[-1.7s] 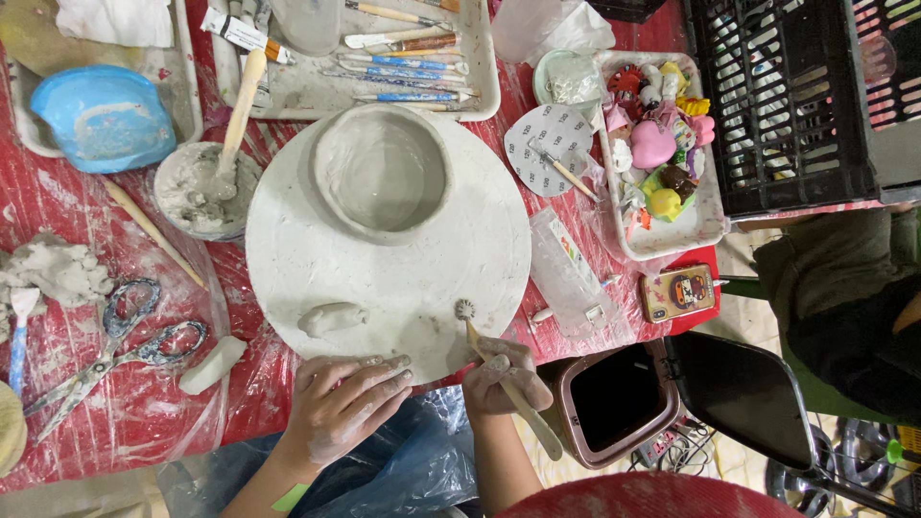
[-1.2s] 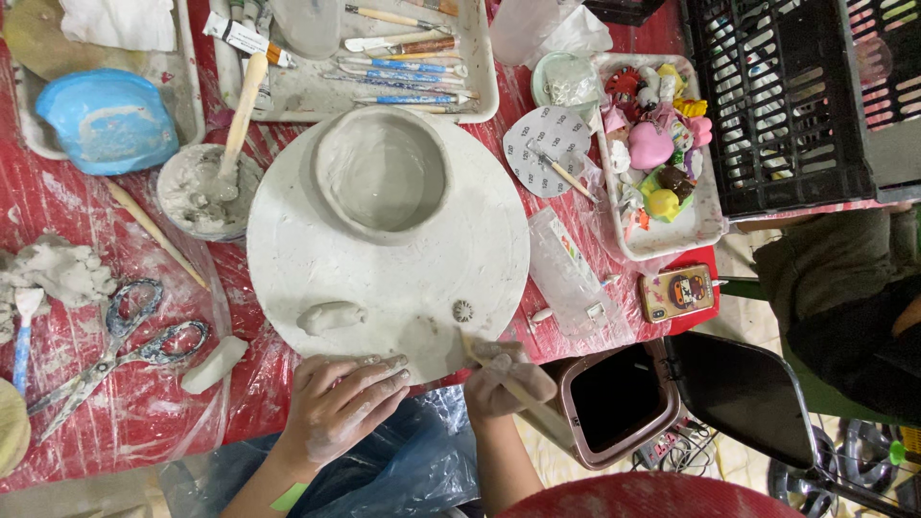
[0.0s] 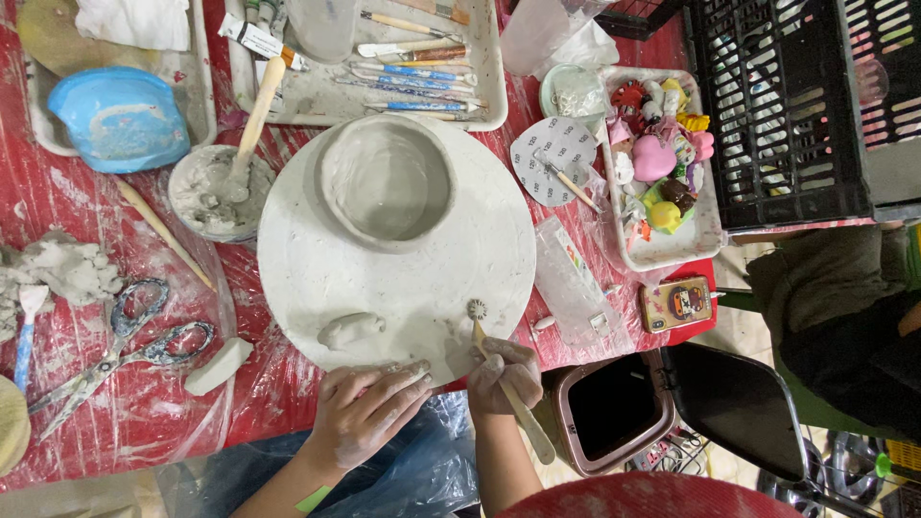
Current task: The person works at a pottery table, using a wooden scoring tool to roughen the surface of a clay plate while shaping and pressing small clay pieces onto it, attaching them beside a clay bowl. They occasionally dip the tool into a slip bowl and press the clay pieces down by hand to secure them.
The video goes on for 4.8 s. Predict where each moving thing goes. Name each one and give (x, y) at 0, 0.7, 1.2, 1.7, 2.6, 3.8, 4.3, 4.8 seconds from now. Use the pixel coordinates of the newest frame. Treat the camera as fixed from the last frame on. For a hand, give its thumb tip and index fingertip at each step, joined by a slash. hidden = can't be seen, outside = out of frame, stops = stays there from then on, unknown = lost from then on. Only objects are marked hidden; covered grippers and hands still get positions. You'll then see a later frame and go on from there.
wooden sculpting tool: (512, 393) (509, 425) (559, 347) (536, 356) (486, 368) (488, 344) (495, 332) (474, 309)
small ridged clay flower: (476, 308) (476, 308) (476, 308) (476, 308) (476, 308) (476, 308) (476, 308) (389, 331)
left hand: (425, 397)/(425, 381) (408, 429)/(408, 400) (173, 367)/(161, 379) (275, 349)/(274, 327) (389, 354)/(363, 318) (403, 376)/(365, 305) (397, 371)/(367, 313) (398, 370)/(381, 335)
right hand: (498, 356)/(508, 367) (486, 409)/(478, 404) (533, 335)/(542, 332) (500, 344)/(516, 340) (461, 355)/(471, 349) (462, 337)/(469, 325) (471, 325)/(484, 312) (446, 314)/(460, 292)

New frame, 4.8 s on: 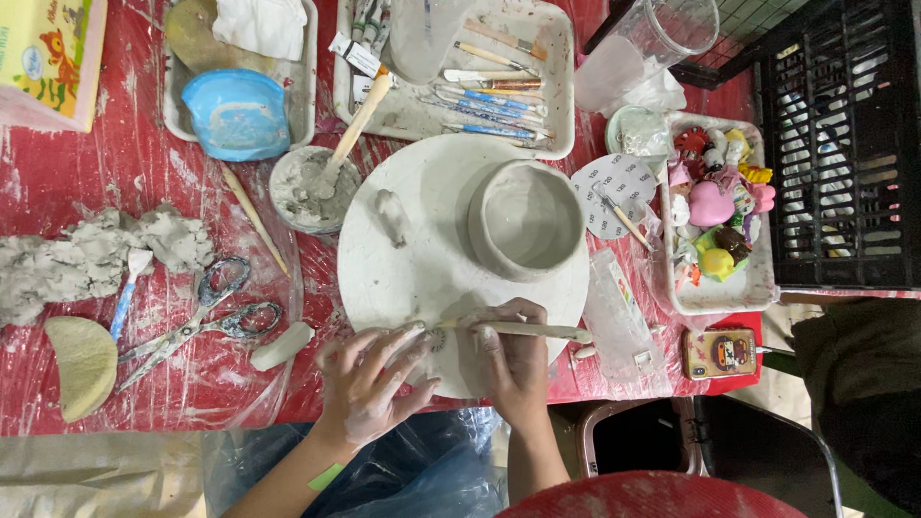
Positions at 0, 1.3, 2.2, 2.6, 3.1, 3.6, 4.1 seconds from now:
wooden sculpting tool: (515, 328) (480, 404) (503, 413) (506, 380) (505, 381) (470, 383) (532, 276)
small ridged clay flower: (435, 337) (449, 343) (445, 384) (402, 356) (400, 362) (371, 408) hidden
left hand: (434, 377)/(424, 340) (445, 383)/(426, 327) (429, 366)/(432, 350) (393, 340)/(402, 318) (398, 342)/(398, 320) (389, 360)/(395, 344) (61, 249)/(46, 238)
right hand: (487, 329)/(503, 310) (461, 385)/(474, 392) (479, 409)/(495, 420) (492, 375)/(505, 375) (492, 380)/(509, 378) (465, 385)/(479, 387) (516, 290)/(552, 250)

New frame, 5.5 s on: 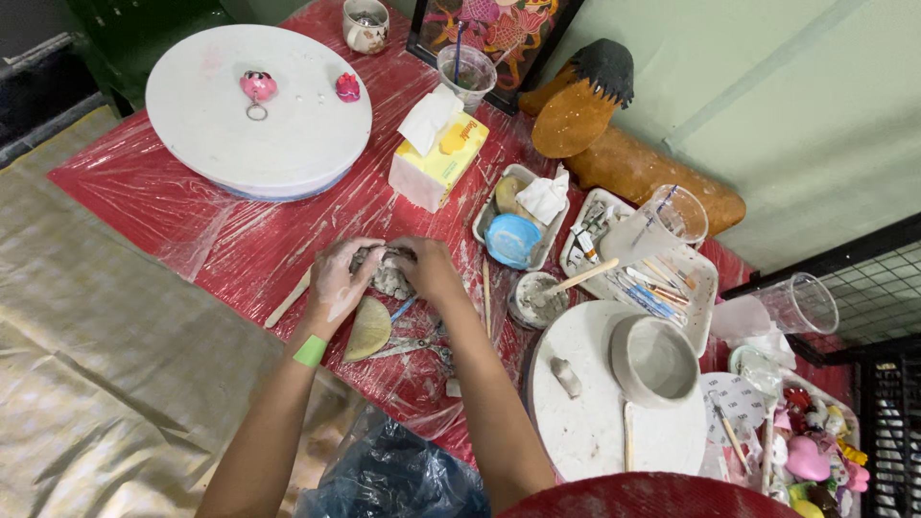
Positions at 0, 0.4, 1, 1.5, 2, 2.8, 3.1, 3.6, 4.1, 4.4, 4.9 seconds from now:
small lump of gray clay: (399, 256) (424, 238) (461, 334) (504, 385) (561, 445) hidden hidden (558, 458) (561, 465) (562, 469) (569, 475)
left hand: (391, 238)/(387, 229) (393, 236)/(386, 220) (462, 351)/(460, 336) (466, 360)/(472, 346) (545, 432)/(566, 406) (533, 427)/(565, 382) (554, 505)/(589, 407) (521, 379)/(574, 368) (560, 415)/(602, 427) (543, 390)/(579, 385) (568, 485)/(592, 455)
right hand: (383, 251)/(381, 232) (408, 214)/(399, 196) (477, 323)/(459, 306) (514, 371)/(498, 360) (574, 458)/(585, 429) outside/(549, 408) outside/(573, 423) (649, 515)/(630, 390) (664, 474)/(660, 449) (533, 462)/(555, 428) (574, 477)/(562, 456)

